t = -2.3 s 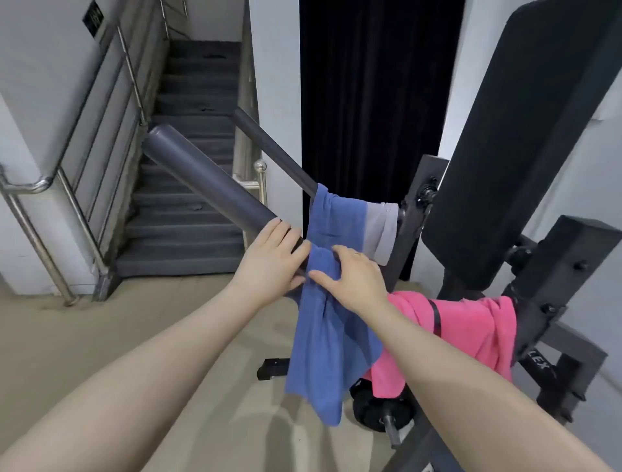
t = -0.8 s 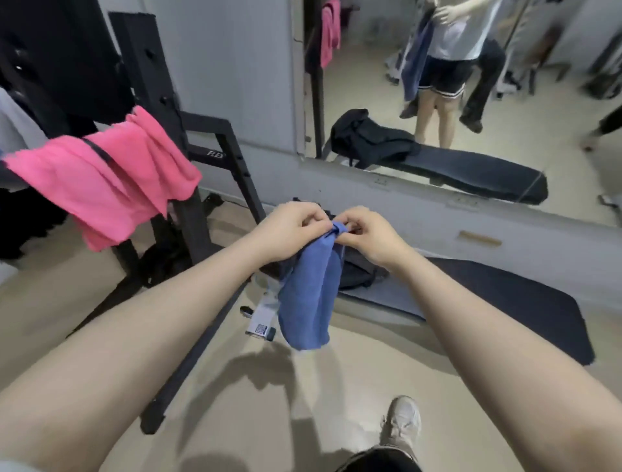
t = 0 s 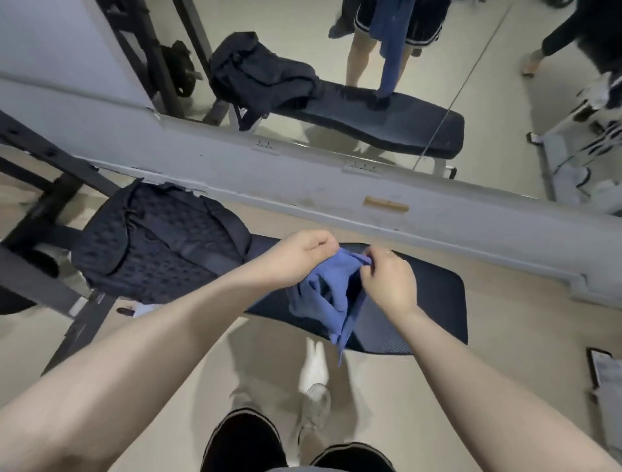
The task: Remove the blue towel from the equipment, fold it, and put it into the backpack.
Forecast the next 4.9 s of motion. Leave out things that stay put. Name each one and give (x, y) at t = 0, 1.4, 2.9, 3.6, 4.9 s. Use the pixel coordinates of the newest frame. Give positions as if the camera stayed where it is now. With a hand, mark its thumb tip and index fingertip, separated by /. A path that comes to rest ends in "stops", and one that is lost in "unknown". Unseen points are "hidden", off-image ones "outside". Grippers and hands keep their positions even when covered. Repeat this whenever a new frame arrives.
blue towel: (330, 292) (329, 285) (351, 285) (356, 284) (332, 288)
left hand: (333, 242)/(332, 259) (344, 299)/(346, 295) (352, 303)/(357, 284) (371, 326)/(375, 295) (263, 298)/(249, 300)
right hand: (372, 264)/(368, 261) (357, 326)/(378, 317) (436, 278)/(441, 281) (424, 308)/(432, 305) (287, 264)/(286, 260)

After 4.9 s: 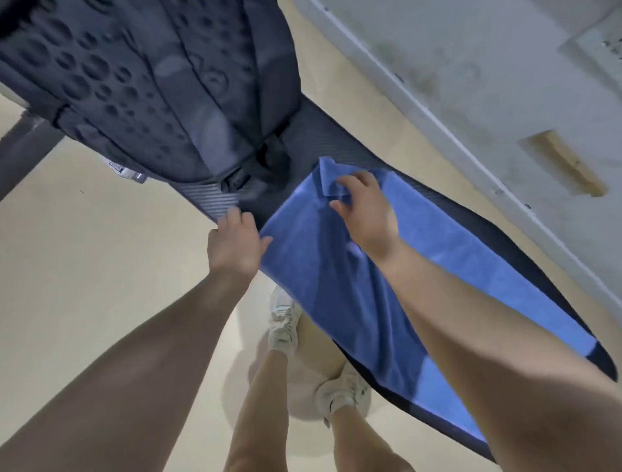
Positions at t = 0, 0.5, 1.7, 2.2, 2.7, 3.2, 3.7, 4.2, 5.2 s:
blue towel: (394, 287) (359, 280) (473, 340) (450, 334) (440, 326) (434, 333) (456, 317) (453, 316) (448, 319)
left hand: (267, 233)/(244, 222) (224, 216)/(211, 221) (495, 420)/(503, 433) (488, 455)/(488, 454) (474, 411)/(464, 414) (450, 237)/(448, 214) (459, 224)/(473, 190) (365, 339)/(363, 318) (317, 321)/(323, 311)
right hand: (338, 198)/(340, 187) (356, 136)/(342, 142) (561, 307)/(581, 349) (558, 346)/(575, 346) (546, 341)/(556, 334) (550, 334)/(545, 331) (557, 331)/(574, 332) (468, 414)/(467, 425) (452, 421)/(456, 436)

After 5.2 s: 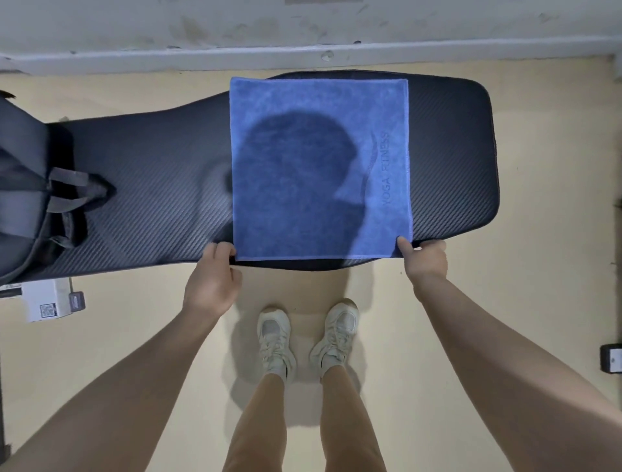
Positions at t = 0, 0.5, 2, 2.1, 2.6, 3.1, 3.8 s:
blue towel: (321, 169) (322, 170) (314, 156) (315, 155) (313, 159) (314, 157) (289, 137)
left hand: (229, 264)/(232, 255) (237, 241)/(235, 251) (219, 108)/(228, 123) (221, 105)/(226, 121) (298, 175)/(292, 141) (306, 181)/(288, 139) (318, 141)/(322, 159)
right hand: (401, 237)/(421, 244) (401, 249)/(403, 254) (401, 114)/(402, 129) (401, 110)/(404, 124) (310, 175)/(317, 143) (385, 165)/(410, 145) (322, 150)/(328, 123)

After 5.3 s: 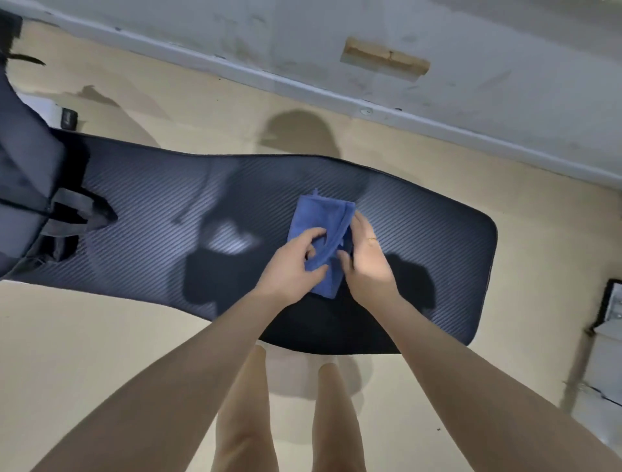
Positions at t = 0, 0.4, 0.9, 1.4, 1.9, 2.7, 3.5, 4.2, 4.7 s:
blue towel: (321, 238) (320, 240) (321, 235) (289, 265) (72, 285) (161, 236) stops
black backpack: (34, 180) (34, 180) (34, 180) (34, 180) (34, 180) outside outside outside outside
left hand: (327, 262)/(327, 227) (339, 305)/(333, 265) (319, 309)/(317, 254) (267, 278)/(255, 250) outside (43, 267)/(6, 217) outside outside outside
right hand: (341, 248)/(346, 210) (359, 278)/(335, 253) (345, 257)/(329, 227) (279, 259)/(295, 254) (10, 317)/(16, 229) (43, 177)/(52, 144) outside outside outside

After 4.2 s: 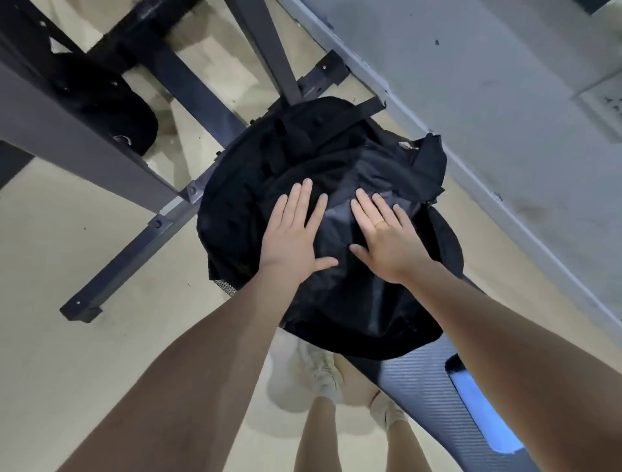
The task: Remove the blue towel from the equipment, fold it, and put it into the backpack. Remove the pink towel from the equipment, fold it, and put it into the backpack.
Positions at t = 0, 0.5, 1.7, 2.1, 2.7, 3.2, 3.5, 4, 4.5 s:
blue towel: (486, 409) (486, 409) (407, 301) (396, 288) (364, 249) (374, 248) (380, 267) (397, 273) (397, 273)
black backpack: (326, 229) (309, 214) (295, 205) (302, 203) (322, 199) (318, 203) (315, 220) (324, 227) (326, 210)
left hand: (339, 252)/(323, 186) (340, 251)/(333, 195) (342, 270)/(348, 220) (333, 275)/(336, 224) (331, 228)/(344, 188) (339, 266)/(340, 243) (330, 282)/(342, 254) (347, 376)/(344, 339) unknown
right hand: (353, 244)/(354, 197) (414, 273)/(407, 248) (397, 268)/(409, 231) (393, 301)/(409, 270) (373, 248)/(367, 208) (391, 273)/(374, 242) (410, 288)/(408, 280) (470, 347)/(433, 294) unknown

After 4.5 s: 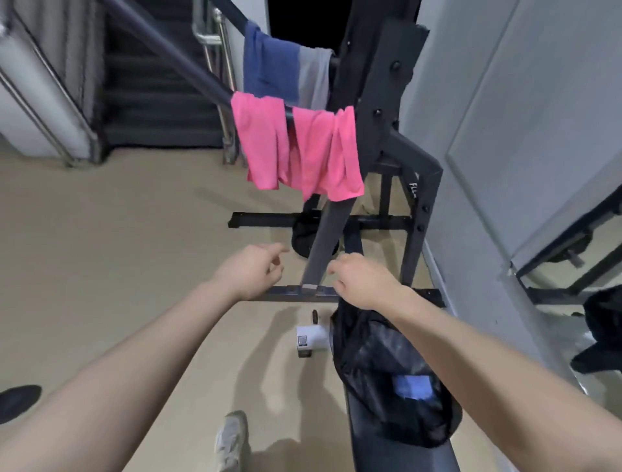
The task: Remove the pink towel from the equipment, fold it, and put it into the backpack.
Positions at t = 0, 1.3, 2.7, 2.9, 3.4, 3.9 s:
pink towel: (262, 139) (297, 197) outside outside outside outside
left hand: (282, 262)/(290, 247) (260, 129)/(271, 114) outside outside outside outside
right hand: (335, 274)/(332, 270) (306, 114)/(311, 116) outside outside outside outside

